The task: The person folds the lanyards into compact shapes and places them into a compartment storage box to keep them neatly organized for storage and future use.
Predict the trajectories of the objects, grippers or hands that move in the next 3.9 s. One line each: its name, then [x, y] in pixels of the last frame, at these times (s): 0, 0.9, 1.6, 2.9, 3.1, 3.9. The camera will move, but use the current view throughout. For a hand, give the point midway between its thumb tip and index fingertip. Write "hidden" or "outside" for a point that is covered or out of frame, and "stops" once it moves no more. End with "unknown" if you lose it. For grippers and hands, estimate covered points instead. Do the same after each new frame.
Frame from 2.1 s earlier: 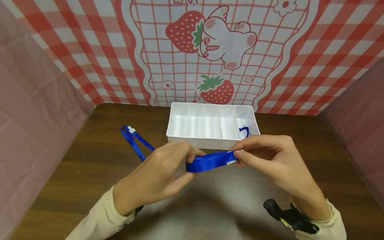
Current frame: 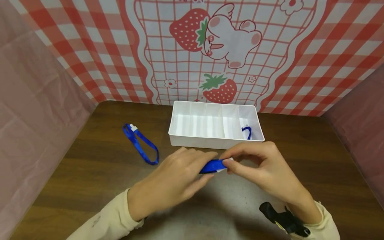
blue lanyard with white clip: [212, 167] [211, 162] [215, 162] [217, 165] [217, 168] [219, 169]
left hand: [219, 165] [209, 163] [203, 171] [210, 178] [212, 179] [224, 167]
right hand: [228, 163] [237, 155] [244, 154] [233, 156] [232, 157] [229, 162]

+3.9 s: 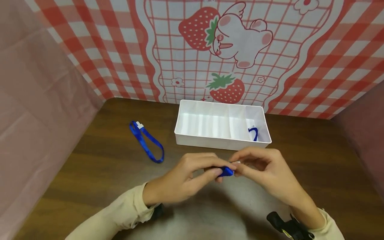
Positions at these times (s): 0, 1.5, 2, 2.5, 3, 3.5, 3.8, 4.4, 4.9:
blue lanyard with white clip: [226, 171] [218, 160] [221, 159] [223, 162] [222, 167] [221, 172] [224, 159] [233, 129] [223, 123]
left hand: [231, 170] [222, 163] [224, 159] [224, 162] [224, 166] [220, 169] [214, 151] [199, 145] [199, 147]
right hand: [236, 164] [226, 162] [231, 160] [229, 164] [231, 166] [228, 174] [234, 161] [242, 133] [231, 124]

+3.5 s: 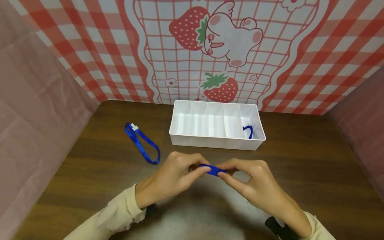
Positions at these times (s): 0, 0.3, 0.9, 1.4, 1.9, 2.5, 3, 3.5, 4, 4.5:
blue lanyard with white clip: [214, 170] [216, 157] [226, 128] [216, 122] [211, 122] [210, 129] [210, 127] [215, 128] stops
blue lanyard with white clip: [142, 143] [142, 143] [142, 143] [142, 143] [142, 143] [142, 143] [142, 143] [142, 143] [143, 144] [178, 161]
left hand: [213, 168] [207, 150] [194, 144] [193, 147] [193, 146] [193, 147] [193, 146] [164, 137] [163, 152] [182, 151]
right hand: [221, 172] [227, 159] [235, 131] [225, 123] [218, 121] [218, 129] [213, 130] [217, 137] [201, 153] [184, 154]

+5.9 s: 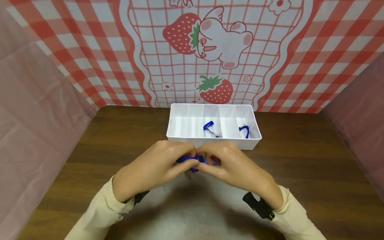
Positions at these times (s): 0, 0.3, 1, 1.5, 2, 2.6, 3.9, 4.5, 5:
blue lanyard with white clip: [196, 162] [206, 166] [207, 168] [210, 164] [210, 159] [222, 151] [214, 160] [206, 160] [208, 161]
left hand: [197, 161] [198, 154] [205, 155] [197, 151] [190, 146] [182, 142] [149, 151] [140, 150] [136, 152]
right hand: [200, 160] [209, 159] [206, 163] [209, 159] [214, 158] [238, 156] [270, 170] [281, 174] [290, 174]

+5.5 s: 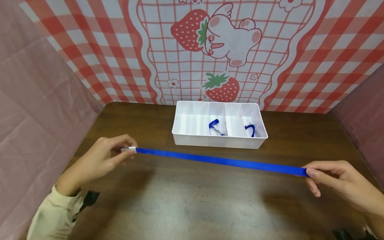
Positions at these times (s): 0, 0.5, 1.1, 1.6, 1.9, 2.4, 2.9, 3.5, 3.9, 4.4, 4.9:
blue lanyard with white clip: [218, 161] [220, 163] [217, 164] [210, 167] [204, 173] [197, 172] [204, 178] [212, 185] [213, 187] [210, 188] [210, 190]
left hand: [140, 151] [141, 153] [141, 157] [137, 161] [128, 168] [121, 163] [140, 167] [169, 169] [179, 167] [191, 165] [214, 169]
right hand: [308, 172] [314, 174] [308, 170] [298, 172] [295, 173] [293, 176] [292, 177] [291, 180] [286, 180] [271, 177] [252, 171]

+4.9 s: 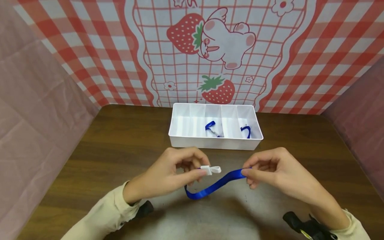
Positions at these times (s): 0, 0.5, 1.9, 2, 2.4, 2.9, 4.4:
blue lanyard with white clip: [206, 191] [210, 183] [217, 172] [216, 172] [217, 167] [215, 163] [211, 156]
left hand: [210, 170] [222, 167] [228, 175] [227, 174] [223, 170] [215, 166] [193, 161]
right hand: [247, 171] [236, 167] [241, 167] [241, 167] [244, 164] [251, 159] [263, 149]

